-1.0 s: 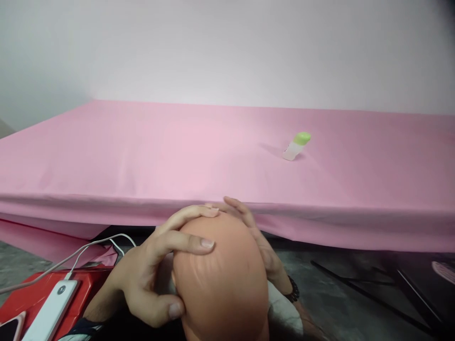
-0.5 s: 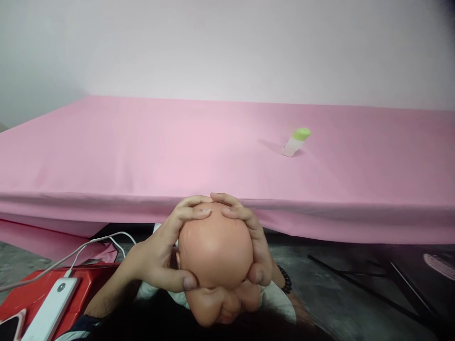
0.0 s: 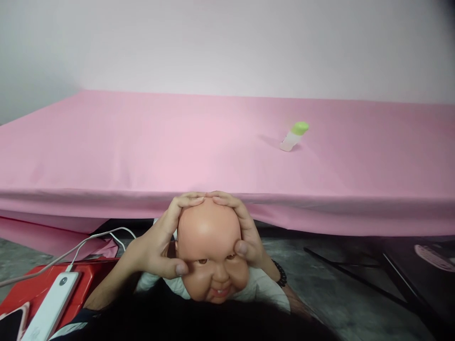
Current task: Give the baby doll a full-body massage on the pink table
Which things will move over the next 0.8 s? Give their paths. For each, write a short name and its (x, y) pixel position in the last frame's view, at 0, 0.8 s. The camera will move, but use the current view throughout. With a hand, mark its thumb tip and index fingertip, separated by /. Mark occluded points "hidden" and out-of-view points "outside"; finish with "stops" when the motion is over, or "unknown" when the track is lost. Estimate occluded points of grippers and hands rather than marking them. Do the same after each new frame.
left hand: (178, 290)/(201, 203) (180, 269)/(200, 196)
right hand: (233, 248)/(217, 202) (232, 231)/(218, 198)

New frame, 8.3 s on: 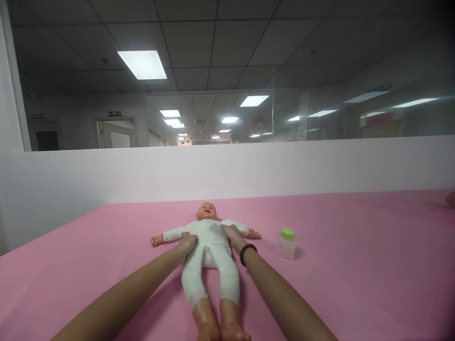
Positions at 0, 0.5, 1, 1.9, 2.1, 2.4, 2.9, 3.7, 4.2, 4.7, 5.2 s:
baby doll in white onesie: (209, 242) (211, 239) (207, 233) (212, 248) stops
left hand: (204, 235)/(199, 233) (198, 203)/(191, 203) (207, 204)/(208, 202) stops

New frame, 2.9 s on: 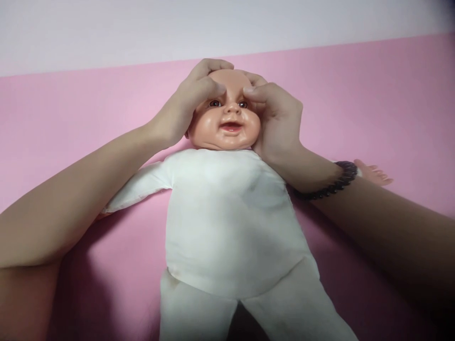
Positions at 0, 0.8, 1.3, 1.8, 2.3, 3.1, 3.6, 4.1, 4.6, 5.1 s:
left hand: (219, 91)/(232, 73) (217, 93)/(232, 72) (219, 89)/(231, 72) (224, 94)/(233, 72) (219, 88)/(231, 71) (223, 91)/(232, 71) (219, 91)/(233, 72) (226, 90)/(231, 72) (226, 135)/(236, 74) (213, 156)/(240, 69)
right hand: (242, 84)/(239, 80) (246, 92)/(245, 77) (244, 90)/(242, 77) (235, 85)/(244, 77) (244, 83)/(241, 80) (241, 85)/(242, 83) (242, 89)/(241, 79) (239, 91)/(239, 78) (227, 114)/(231, 64) (231, 151)/(227, 64)

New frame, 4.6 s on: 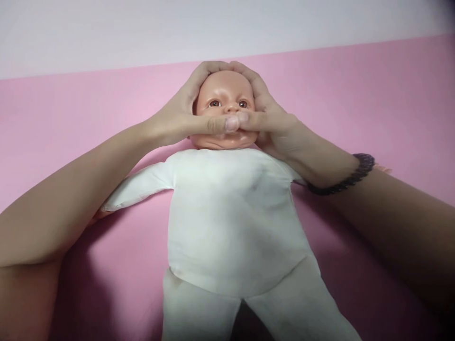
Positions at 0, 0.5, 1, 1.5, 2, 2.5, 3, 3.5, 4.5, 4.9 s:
left hand: (228, 135)/(237, 75) (215, 156)/(241, 70) (215, 150)/(240, 69) (232, 156)/(252, 61) (229, 154)/(252, 68) (226, 153)/(250, 68) (228, 148)/(248, 72) (227, 154)/(250, 69) (227, 147)/(258, 68) (224, 148)/(256, 67)
right hand: (229, 114)/(233, 66) (233, 150)/(228, 66) (233, 147)/(226, 64) (233, 149)/(233, 60) (232, 147)/(231, 62) (231, 142)/(230, 63) (233, 139)/(230, 63) (233, 144)/(230, 63) stops

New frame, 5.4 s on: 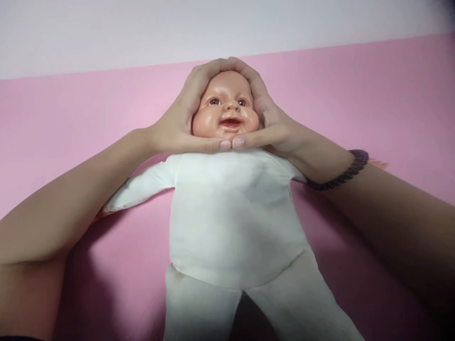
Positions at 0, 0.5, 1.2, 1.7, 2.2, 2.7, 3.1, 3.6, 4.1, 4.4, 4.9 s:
left hand: (217, 156)/(240, 64) (224, 149)/(250, 67) (213, 156)/(242, 66) (217, 157)/(243, 64) (222, 145)/(248, 68) (227, 146)/(258, 67) (225, 143)/(257, 68) (219, 144)/(245, 66) (219, 155)/(243, 65) stops

